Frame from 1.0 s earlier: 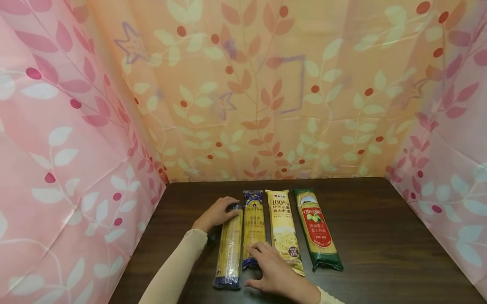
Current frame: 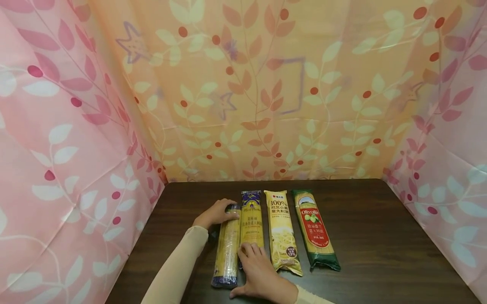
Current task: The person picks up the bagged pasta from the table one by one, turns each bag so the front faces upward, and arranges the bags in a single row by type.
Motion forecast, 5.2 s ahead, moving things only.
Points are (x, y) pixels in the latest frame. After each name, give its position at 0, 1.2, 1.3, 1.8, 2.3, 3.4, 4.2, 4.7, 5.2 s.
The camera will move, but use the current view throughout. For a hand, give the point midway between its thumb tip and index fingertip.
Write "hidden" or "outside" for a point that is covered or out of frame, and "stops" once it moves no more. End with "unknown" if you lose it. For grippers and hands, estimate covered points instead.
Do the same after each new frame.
clear spaghetti bag with dark blue ends and label: (228, 247) (227, 246) (228, 244) (237, 236) (242, 231) (248, 226) stops
left hand: (237, 211) (233, 206) (233, 204) (240, 196) (240, 192) (239, 186) (242, 188) (241, 190) (237, 192)
right hand: (230, 275) (230, 269) (230, 267) (239, 258) (246, 252) (251, 246) stops

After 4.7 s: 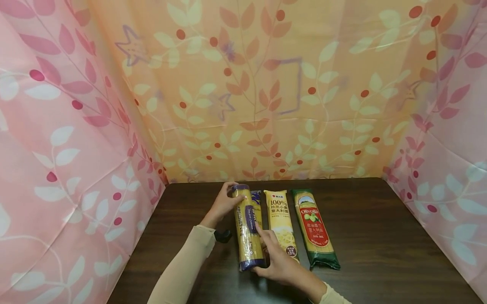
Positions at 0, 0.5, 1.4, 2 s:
clear spaghetti bag with dark blue ends and label: (247, 228) (245, 229) (228, 224) (223, 227)
left hand: (240, 190) (236, 192) (227, 191) (224, 195)
right hand: (252, 247) (250, 247) (230, 240) (223, 241)

